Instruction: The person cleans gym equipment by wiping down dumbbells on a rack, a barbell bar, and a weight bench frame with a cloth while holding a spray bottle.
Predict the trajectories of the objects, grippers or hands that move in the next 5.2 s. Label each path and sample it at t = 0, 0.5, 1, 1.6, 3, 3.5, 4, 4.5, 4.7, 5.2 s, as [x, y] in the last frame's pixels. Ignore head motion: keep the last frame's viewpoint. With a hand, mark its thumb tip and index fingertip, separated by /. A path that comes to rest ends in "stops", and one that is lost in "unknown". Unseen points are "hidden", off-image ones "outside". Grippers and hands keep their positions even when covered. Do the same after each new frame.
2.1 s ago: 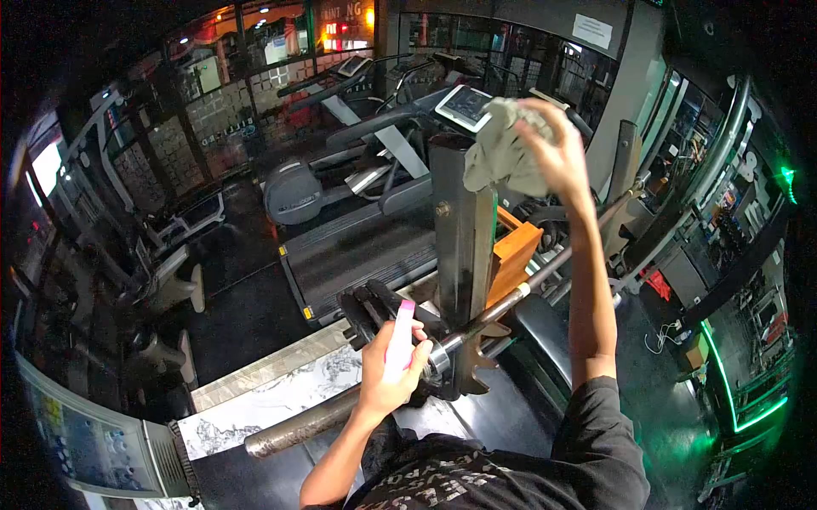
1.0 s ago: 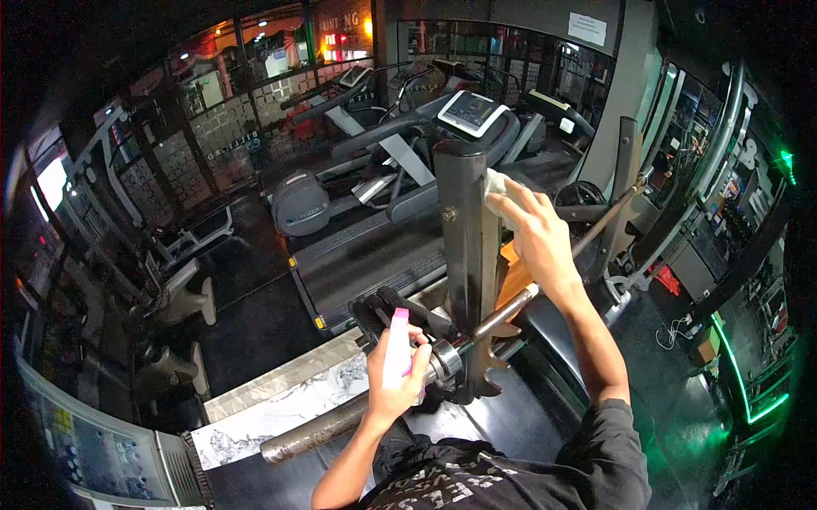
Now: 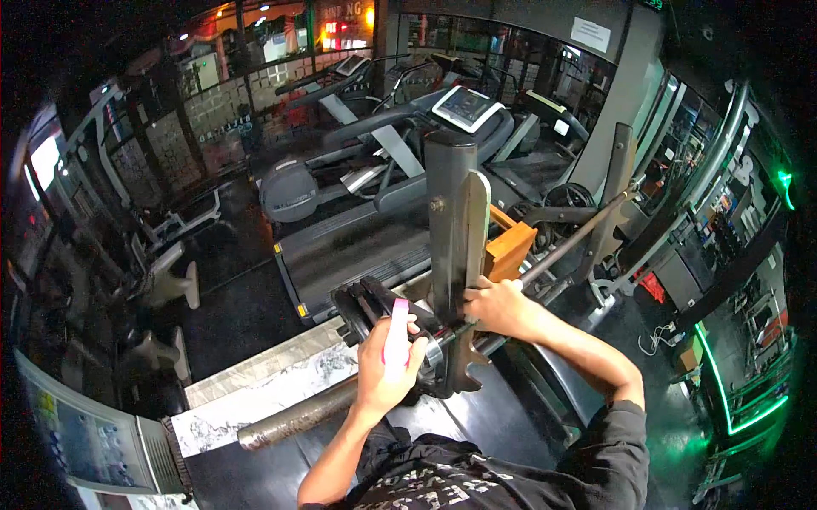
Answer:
gray cleaning cloth: [474, 303] [464, 255] [458, 151] [422, 152] [403, 310] [453, 166] [437, 235] [442, 294] [425, 273] [426, 228]
pink and white spray bottle: [397, 340] [395, 335] [394, 334] [396, 339] [358, 355] [396, 349] [395, 352] [381, 351] stops
left hand: [422, 336]/[410, 315] [421, 333]/[410, 313] [421, 334]/[409, 314] [420, 333]/[407, 314] [390, 343]/[376, 327] [419, 348]/[409, 330] [418, 348]/[408, 329] [409, 346]/[398, 327] stops
right hand: [482, 315]/[473, 308] [477, 284]/[469, 268] [489, 181]/[457, 139] [406, 185]/[406, 182] [398, 306]/[396, 301] [456, 201]/[440, 180] [450, 249]/[441, 241] [448, 296]/[444, 285] [430, 279]/[425, 270] [418, 257]/[420, 251]

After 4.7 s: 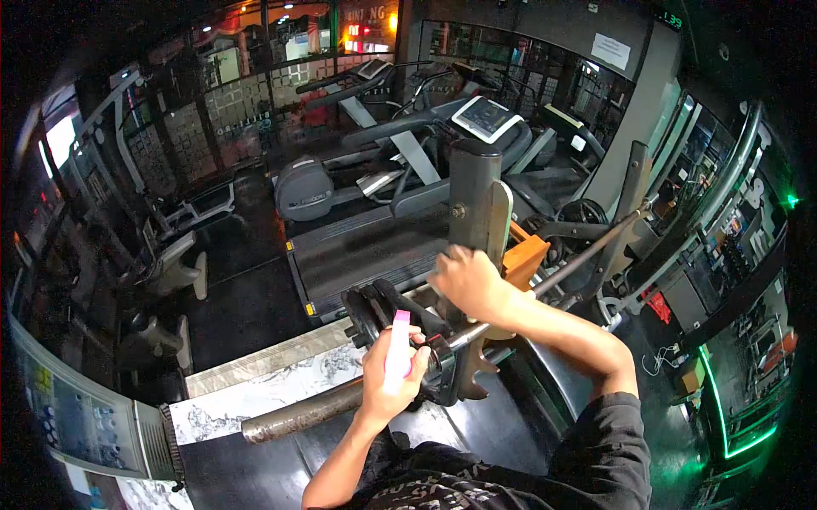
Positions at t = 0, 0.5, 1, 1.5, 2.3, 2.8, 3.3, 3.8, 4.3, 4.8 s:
gray cleaning cloth: [443, 278] [445, 234] [464, 197] [471, 264] [452, 217] [453, 227] [485, 210] [429, 225] [460, 235] [498, 209]
pink and white spray bottle: [398, 351] [394, 349] [389, 338] [387, 343] [401, 351] [413, 352] [414, 351] [423, 354] [419, 353] [415, 356]
left hand: [425, 347]/[416, 328] [423, 346]/[412, 327] [417, 336]/[405, 317] [413, 341]/[406, 324] [424, 348]/[415, 328] [432, 353]/[427, 332] [436, 351]/[429, 330] stops
right hand: [448, 284]/[443, 275] [436, 262]/[438, 257] [478, 214]/[469, 187] [458, 283]/[458, 264] [428, 249]/[428, 232] [435, 256]/[429, 246] [470, 251]/[467, 232] [422, 251]/[422, 243] [454, 259]/[457, 254] [481, 247]/[483, 227]

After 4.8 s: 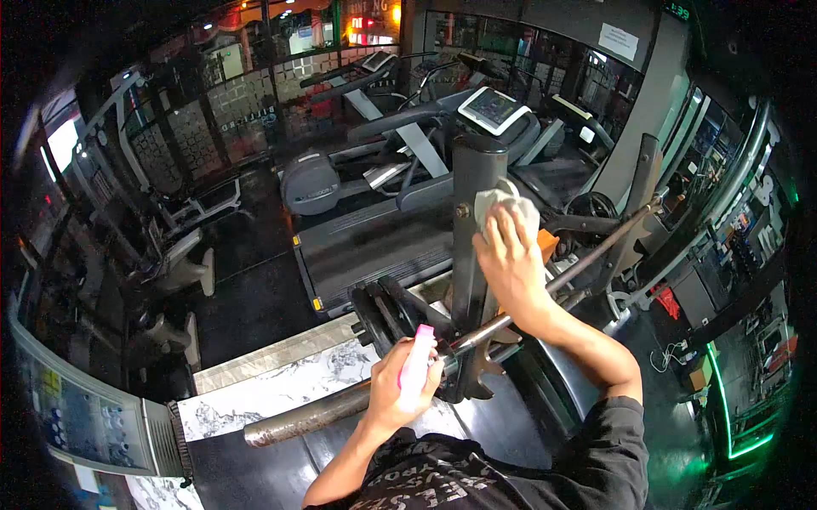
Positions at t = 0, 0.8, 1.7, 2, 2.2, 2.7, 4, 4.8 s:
gray cleaning cloth: [504, 209] [501, 209] [478, 272] [486, 243] [484, 166] [450, 150] [487, 179] [485, 224]
pink and white spray bottle: [415, 366] [394, 367] [382, 364] [368, 374] [357, 383] [338, 368] [376, 339] [379, 335]
left hand: [438, 359]/[431, 340] [426, 358]/[415, 341] [417, 355]/[408, 341] [397, 362]/[397, 361] [382, 370]/[377, 358] [375, 361]/[373, 348] [401, 354]/[402, 323] [398, 356]/[401, 310]
right hand: [486, 250]/[488, 228] [487, 253]/[480, 231] [459, 293]/[461, 282] [494, 265]/[475, 242] [477, 204]/[467, 180] [438, 185]/[439, 178] [481, 205]/[469, 171] [475, 251]/[465, 234]

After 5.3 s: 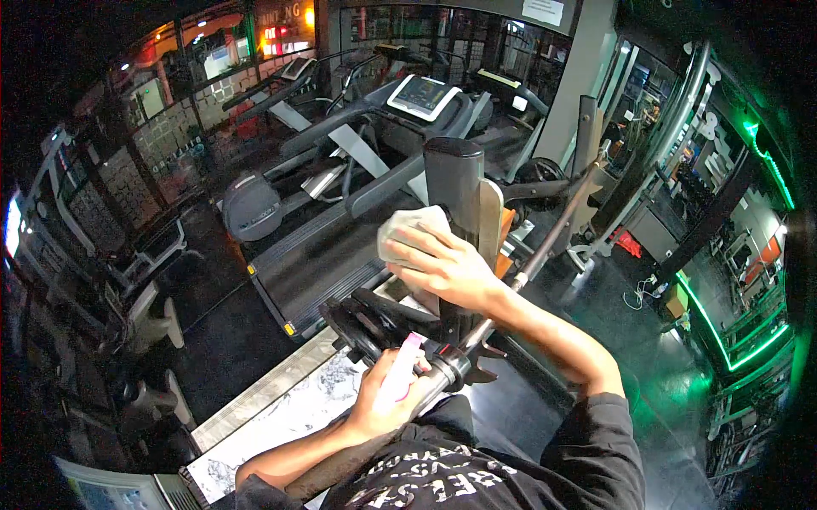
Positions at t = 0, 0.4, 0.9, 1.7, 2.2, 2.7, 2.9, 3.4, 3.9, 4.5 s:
gray cleaning cloth: [411, 237] [435, 263] [402, 178] [427, 225] [433, 265] [446, 235] [448, 266] [451, 184] [485, 290] [495, 212]
right hand: [421, 275]/[405, 263] [433, 297]/[429, 291] [401, 224]/[377, 206] [414, 252]/[417, 250] [421, 295]/[423, 292] [443, 273]/[431, 261] [450, 301]/[447, 294] [470, 195]/[442, 172] [480, 310]/[469, 289] [478, 248]/[474, 212]

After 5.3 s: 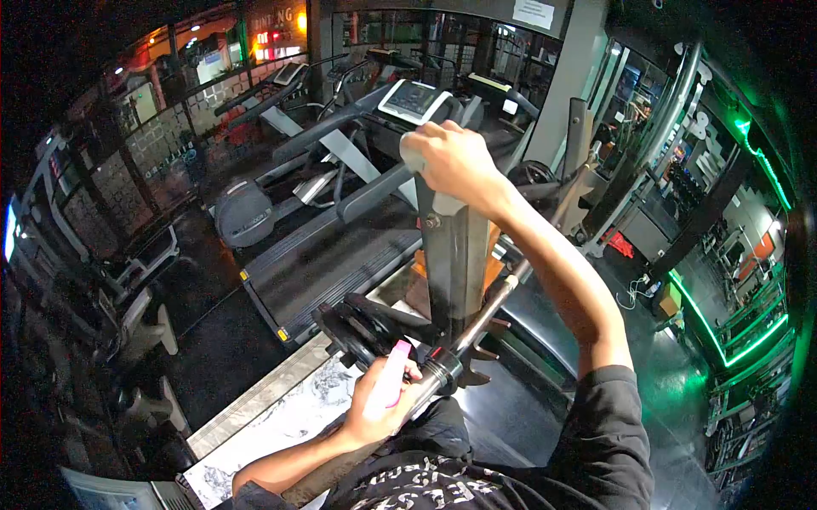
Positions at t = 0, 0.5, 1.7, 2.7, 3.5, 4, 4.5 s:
gray cleaning cloth: [428, 166] [415, 167] [466, 215] [417, 149] [488, 284] [471, 179] [490, 294]
left hand: [416, 386]/[408, 360] [423, 390]/[416, 368] [403, 383]/[399, 361] [412, 388]/[408, 342] [408, 383]/[407, 354] [408, 383]/[407, 349] [408, 384]/[403, 338]
right hand: [431, 159]/[411, 142] [396, 204]/[390, 196] [430, 232]/[426, 213] [431, 156]/[416, 141] [503, 307]/[487, 282] [479, 204]/[471, 168] [494, 301]/[491, 273]

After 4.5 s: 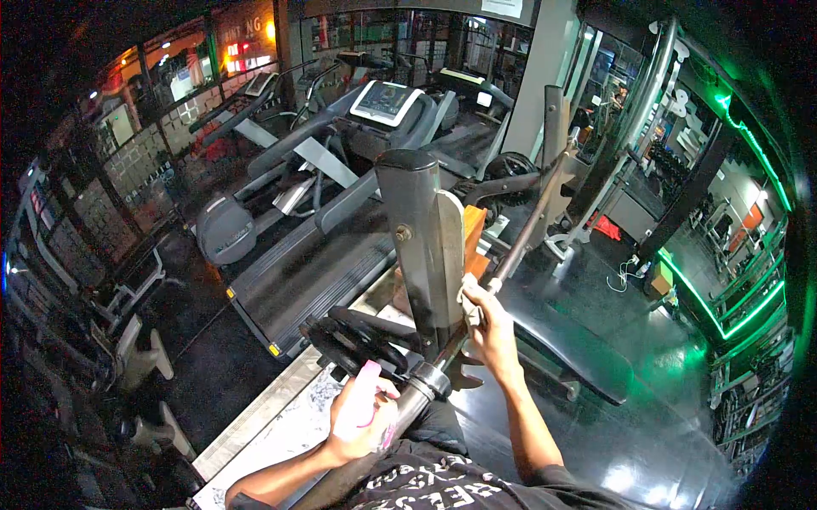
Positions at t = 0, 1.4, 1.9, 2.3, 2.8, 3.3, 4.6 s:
gray cleaning cloth: [471, 303] [452, 229] [467, 200] [435, 194] [447, 177] [456, 296] [382, 232]
pink and white spray bottle: [363, 398] [371, 404] [375, 415] [378, 412] [382, 415] [379, 411] [369, 419]
left hand: [391, 406]/[381, 361] [401, 410]/[396, 388] [406, 418]/[397, 379] [406, 417]/[400, 393] [407, 420]/[398, 380] [406, 418]/[397, 397] [398, 423]/[389, 401]
right hand: [476, 311]/[470, 282] [446, 272]/[428, 240] [494, 214]/[494, 158] [432, 205]/[452, 169] [461, 214]/[442, 179] [453, 324]/[440, 307] [389, 274]/[386, 256]

